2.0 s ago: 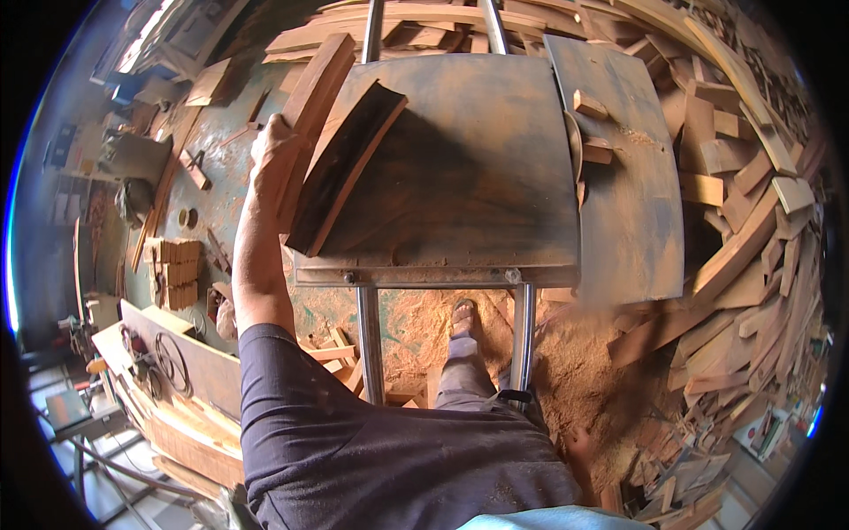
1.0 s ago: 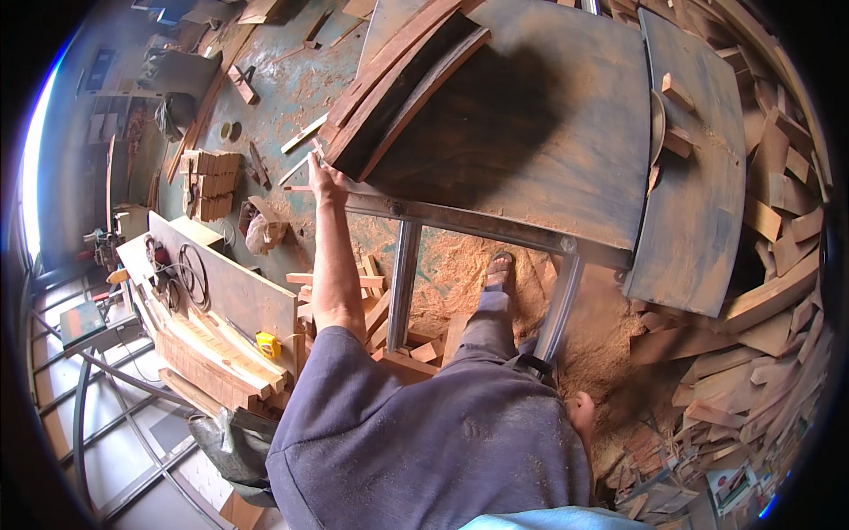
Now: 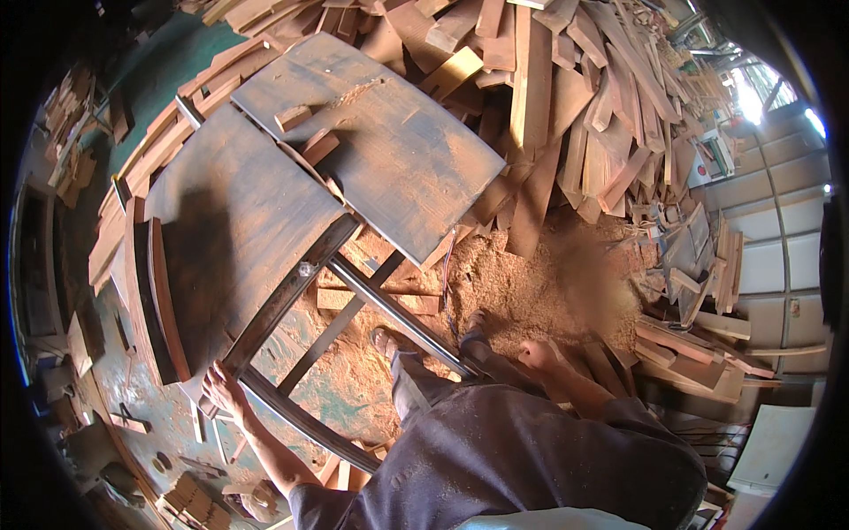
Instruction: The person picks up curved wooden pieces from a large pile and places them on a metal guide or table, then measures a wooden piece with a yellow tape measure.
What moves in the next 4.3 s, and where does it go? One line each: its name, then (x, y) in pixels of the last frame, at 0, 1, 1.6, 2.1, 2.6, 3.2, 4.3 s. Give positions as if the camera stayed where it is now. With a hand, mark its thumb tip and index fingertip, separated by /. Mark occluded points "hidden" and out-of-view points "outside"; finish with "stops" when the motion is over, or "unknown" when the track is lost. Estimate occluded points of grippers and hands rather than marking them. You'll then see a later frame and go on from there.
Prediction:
wide rough-sawn tan plank: hidden (584, 30) (584, 30) (584, 30) (584, 30) (595, 32) (610, 101)
left hand: (219, 362)/(213, 368) (481, 350)/(472, 343) (534, 276)/(528, 274) (571, 188)/(565, 188) (583, 102)/(572, 102) (579, 52)/(567, 53) (595, 198)/(574, 202)
right hand: (520, 352)/(522, 347) (549, 349)/(549, 350) (573, 319)/(570, 316) (589, 280)/(585, 280) (596, 268)/(591, 269) (609, 259)/(606, 261) (609, 119)/(587, 124)

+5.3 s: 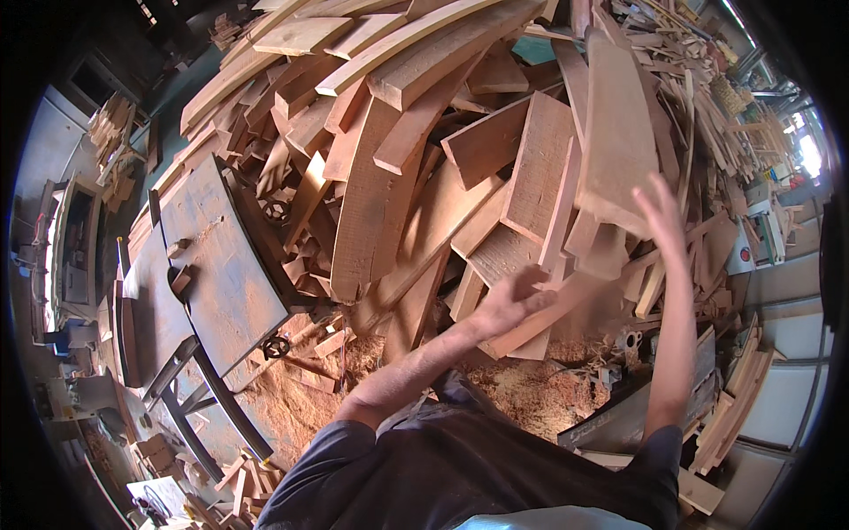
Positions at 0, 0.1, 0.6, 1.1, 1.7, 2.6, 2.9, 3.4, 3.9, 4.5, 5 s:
wide rough-sawn tan plank: (617, 132) (619, 133) (617, 131) (617, 134) (619, 127) (591, 139) stops
wide reddish plank with one scuffed face: (488, 139) (488, 139) (493, 139) (491, 139) (447, 245) (391, 353) (364, 358) (253, 388) (297, 410) (293, 395) (285, 392)
left hand: (545, 291)/(535, 272) (517, 280)/(505, 257) (466, 164)/(456, 137) (467, 155)/(445, 147) (391, 327)/(376, 311) (347, 430)/(351, 409) (332, 427)/(331, 400) (279, 424)/(278, 385) (286, 418)/(285, 405) (278, 433)/(281, 405) (246, 379)/(274, 353)
right hand: (635, 186)/(653, 167) (621, 207)/(639, 182) (599, 166)/(615, 155) (590, 188)/(607, 173) (603, 176)/(613, 166) (420, 336)/(426, 316) (378, 368)/(388, 340) (306, 423)/(292, 415) (397, 446)/(397, 436) (433, 433)/(452, 395) (373, 473)/(366, 453)

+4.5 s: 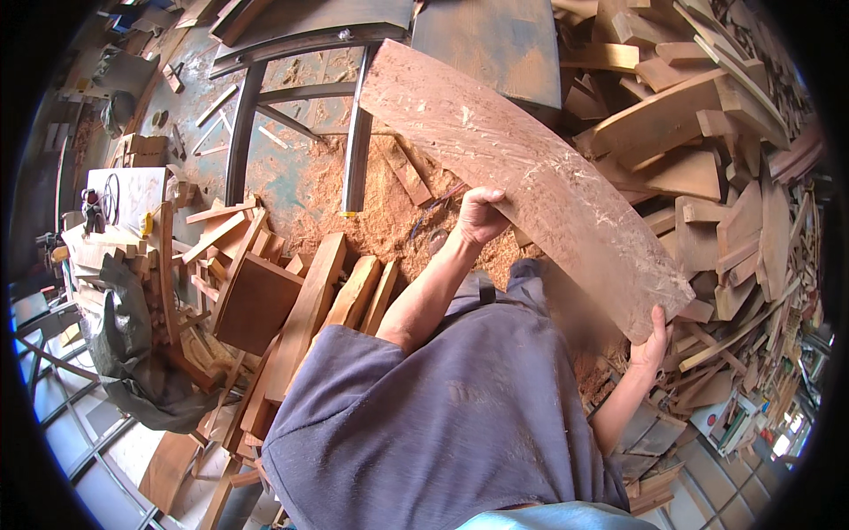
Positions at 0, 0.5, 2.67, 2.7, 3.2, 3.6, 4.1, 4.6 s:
wide reddish plank with one scuffed face: (531, 172) (579, 164) (555, 177) (555, 176) (556, 167) (545, 168) (533, 165) (517, 173)
left hand: (498, 192)/(520, 169) (520, 112)/(553, 122) (540, 179)/(543, 163) (541, 180)/(543, 163) (569, 185)/(563, 161) (562, 184)/(560, 167) (547, 189)/(550, 182) (522, 186)/(524, 187)
right hand: (658, 308)/(665, 291) (650, 309)/(669, 284) (626, 306)/(616, 289) (625, 305)/(615, 289) (591, 310)/(584, 305) (593, 306)/(584, 302) (590, 304)/(584, 301) (592, 300)/(579, 296)

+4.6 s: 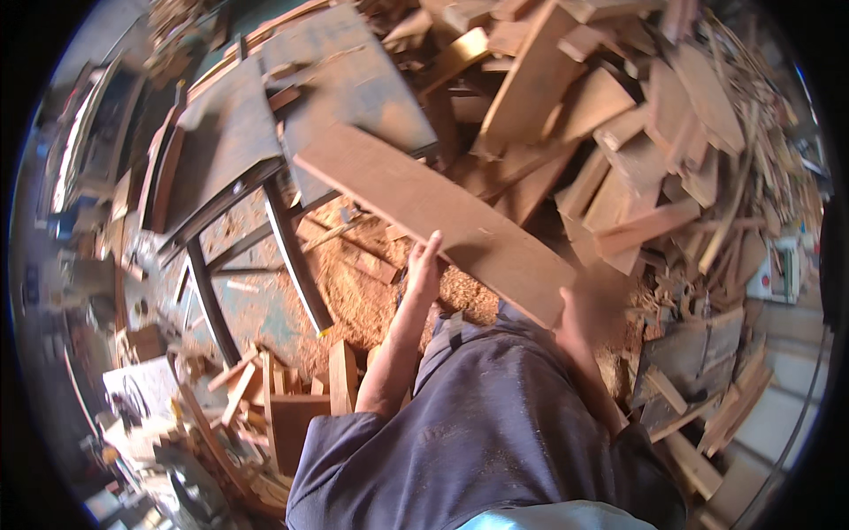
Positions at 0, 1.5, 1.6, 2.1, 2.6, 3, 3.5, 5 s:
wide reddish plank with one scuffed face: (438, 219) (587, 111) (592, 104) (574, 99) (574, 99) (574, 99) (574, 99) hidden
left hand: (438, 235)/(444, 233) (595, 150)/(589, 136) (605, 141)/(600, 130) (541, 230)/(536, 220) (528, 203)/(524, 192) (531, 220)/(528, 212) (440, 156)/(425, 149) (429, 123)/(424, 113)
right hand: (565, 285)/(555, 287) (530, 226)/(516, 227) (535, 207)/(521, 209) (544, 230)/(538, 235) (564, 257)/(559, 258) (573, 259)/(572, 263) (547, 158)/(546, 157) (489, 25)/(517, 13)

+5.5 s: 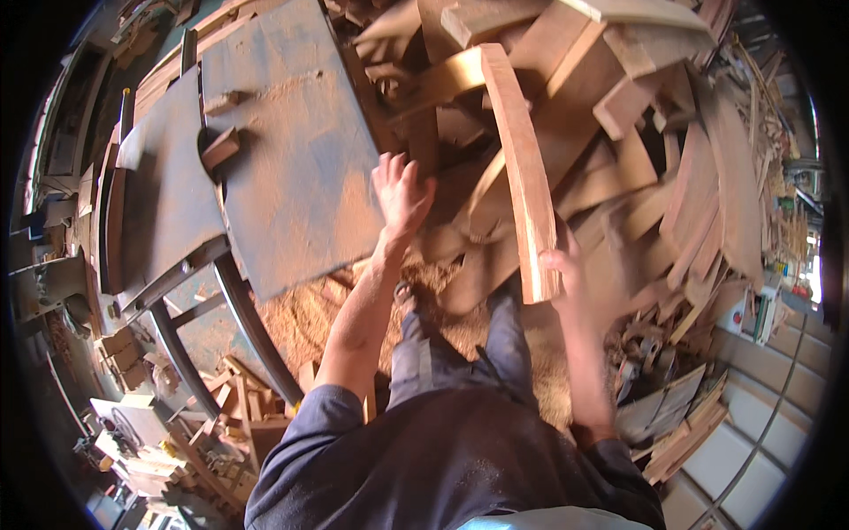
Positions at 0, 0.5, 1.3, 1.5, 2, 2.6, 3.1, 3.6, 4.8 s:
thick narrow orange wooden beam: (525, 172) (487, 307) (441, 386) (435, 394) (384, 391) (392, 371) (328, 356) (276, 378) (344, 369)
left hand: (430, 180)/(420, 168) (457, 293)/(459, 275) (373, 384)/(378, 380) (369, 385)/(382, 375) (350, 379)/(371, 373) (354, 386)/(360, 386) (299, 394)/(310, 375) (220, 372)/(234, 340) (282, 353)/(328, 336)
right hand: (546, 257)/(543, 213) (543, 403)/(566, 365) (535, 410)/(548, 377) (501, 453)/(512, 418) (411, 482)/(425, 429) (517, 432)/(527, 409) (460, 399)/(473, 367) (345, 446)/(340, 453) (417, 452)/(449, 440)

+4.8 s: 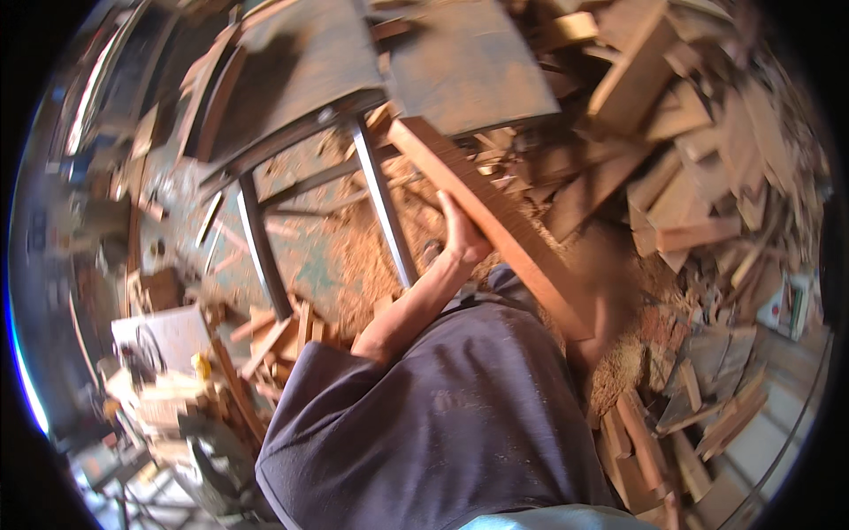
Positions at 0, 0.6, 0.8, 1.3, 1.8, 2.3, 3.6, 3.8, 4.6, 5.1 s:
thick narrow orange wooden beam: (494, 223) (592, 228) (616, 219) (677, 192) (730, 100) (701, 78) stops
short wide pale board: hidden hidden outside outside outside outside outside outside (718, 68) (699, 73)
left hand: (437, 190)/(485, 182) (597, 196)/(592, 202) (639, 208)/(624, 207) (636, 192)/(627, 186) (563, 116)/(564, 113) (552, 100)/(549, 101) (538, 72)/(534, 74) (538, 72)/(533, 74) (534, 69)/(528, 70) (534, 68)/(527, 68)
right hand: (565, 319)/(600, 296) (614, 336)/(629, 320) (615, 318)/(630, 311) (658, 267)/(659, 261) (725, 133)/(730, 143) (689, 192)/(688, 190) outside outside (739, 116)/(737, 118) (705, 116)/(698, 116)

